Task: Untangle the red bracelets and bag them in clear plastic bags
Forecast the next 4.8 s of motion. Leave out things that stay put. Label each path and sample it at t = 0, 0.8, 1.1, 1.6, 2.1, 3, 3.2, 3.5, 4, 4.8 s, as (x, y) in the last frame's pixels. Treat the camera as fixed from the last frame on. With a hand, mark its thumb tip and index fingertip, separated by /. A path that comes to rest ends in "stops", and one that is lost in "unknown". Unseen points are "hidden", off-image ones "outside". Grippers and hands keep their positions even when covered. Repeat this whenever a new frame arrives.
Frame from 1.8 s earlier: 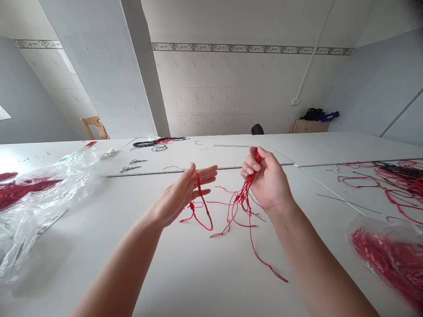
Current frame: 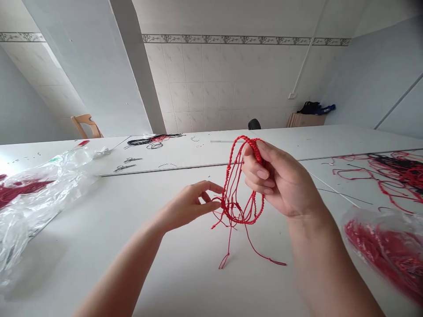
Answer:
bunch of red braided bracelets: (239, 189) (248, 186) (248, 185) (247, 185) (246, 186) (222, 197) stops
left hand: (222, 201)/(222, 196) (220, 205)/(225, 198) (218, 200)/(223, 195) (221, 200)/(223, 200) (218, 195)/(224, 190) (205, 175)/(205, 164) (206, 175)/(204, 163) (205, 176)/(200, 161) (205, 175)/(204, 162) (207, 177)/(204, 161)
right hand: (257, 140)/(245, 158) (281, 126)/(276, 142) (278, 128)/(273, 139) (278, 129)/(273, 141) (276, 128)/(268, 137) (210, 170)/(214, 181) (210, 171)/(218, 182) (208, 172)/(219, 183) (210, 168)/(223, 180) (210, 169)/(215, 177)

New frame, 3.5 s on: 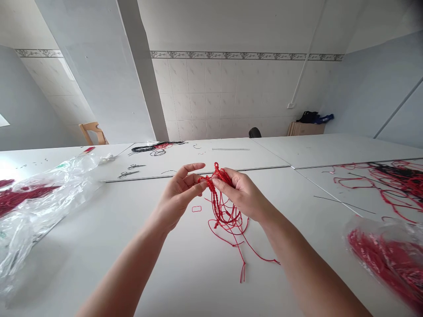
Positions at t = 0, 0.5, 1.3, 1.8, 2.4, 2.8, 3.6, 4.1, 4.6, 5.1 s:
right hand: (213, 178)/(222, 189) (215, 175)/(226, 186) (214, 176)/(219, 184) (213, 177)/(219, 185) (209, 182)/(213, 187) (210, 182)/(215, 189) (210, 181)/(220, 189) (209, 180)/(223, 189) (210, 180)/(225, 189) (210, 178)/(227, 188)

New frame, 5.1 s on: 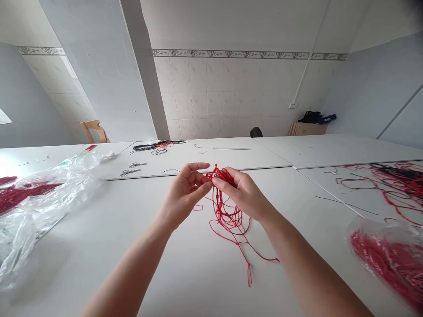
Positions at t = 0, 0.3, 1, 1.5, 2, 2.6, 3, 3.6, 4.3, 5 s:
bunch of red braided bracelets: (226, 204) (230, 202) (230, 206) (224, 207) (224, 213) (208, 205) (207, 205) (210, 207) (217, 205) (218, 205)
left hand: (214, 180)/(210, 168) (201, 168)/(207, 174) (228, 208)/(231, 213) (211, 175)/(220, 186) (214, 175)/(228, 191) (208, 172)/(217, 175) (207, 172)/(216, 175) (205, 170)/(220, 170) (201, 167)/(221, 170) (200, 166)/(223, 169)
right hand: (213, 177)/(230, 187) (237, 156)/(223, 179) (225, 169)/(214, 177) (220, 174)/(226, 185) (214, 184)/(222, 198) (213, 183)/(210, 190) (215, 178)/(215, 185) (214, 177)/(219, 188) (229, 162)/(230, 177) (229, 166)/(233, 177)

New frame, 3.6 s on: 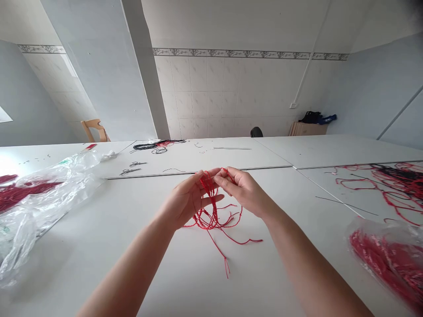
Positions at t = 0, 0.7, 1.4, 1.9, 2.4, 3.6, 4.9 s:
bunch of red braided bracelets: (210, 206) (217, 205) (218, 205) (217, 207) (217, 207) (219, 209) (235, 225)
left hand: (205, 170)/(220, 170) (201, 166)/(221, 169) (201, 165)/(224, 169) (201, 166)/(223, 170) (201, 166)/(224, 170) (208, 174)/(228, 190) (221, 178)/(239, 183)
right hand: (215, 177)/(219, 188) (229, 162)/(231, 176) (230, 165)/(234, 177) (212, 182)/(205, 185) (212, 188)/(210, 190) (206, 192)/(223, 197) (213, 191)/(216, 210)

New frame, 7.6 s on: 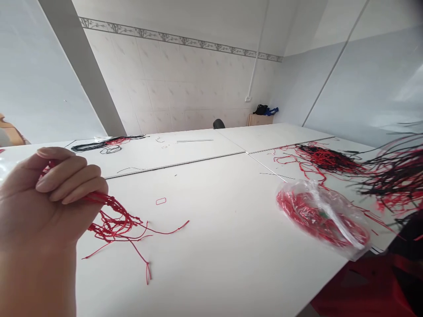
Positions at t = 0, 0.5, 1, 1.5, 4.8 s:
bunch of red braided bracelets: hidden hidden hidden (81, 237) (136, 206)
large bundle of red and black cords: hidden (245, 140) (198, 188) (202, 189) (187, 181)

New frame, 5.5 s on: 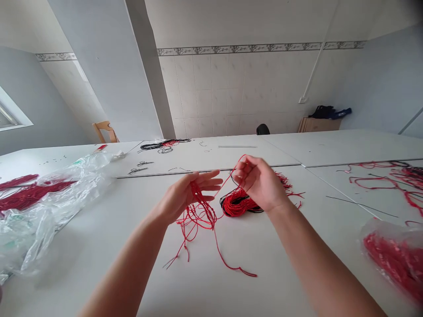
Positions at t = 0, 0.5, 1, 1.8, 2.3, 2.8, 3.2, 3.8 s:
bunch of red braided bracelets: (200, 210) (201, 211) (202, 211) (197, 208) (209, 214) (198, 210) (193, 207) (214, 215)
left hand: (199, 171)/(219, 173) (204, 174)/(223, 182) (205, 175)/(223, 180) (192, 164)/(216, 168) (200, 170)/(222, 174) (188, 162)/(214, 165) (185, 158)/(212, 161) (202, 169)/(234, 184)
right hand: (245, 157)/(245, 165) (207, 189)/(209, 192) (208, 194)/(215, 200) (247, 153)/(237, 162) (200, 196)/(197, 198) (266, 149)/(268, 157) (278, 144)/(275, 149) (204, 193)/(213, 200)

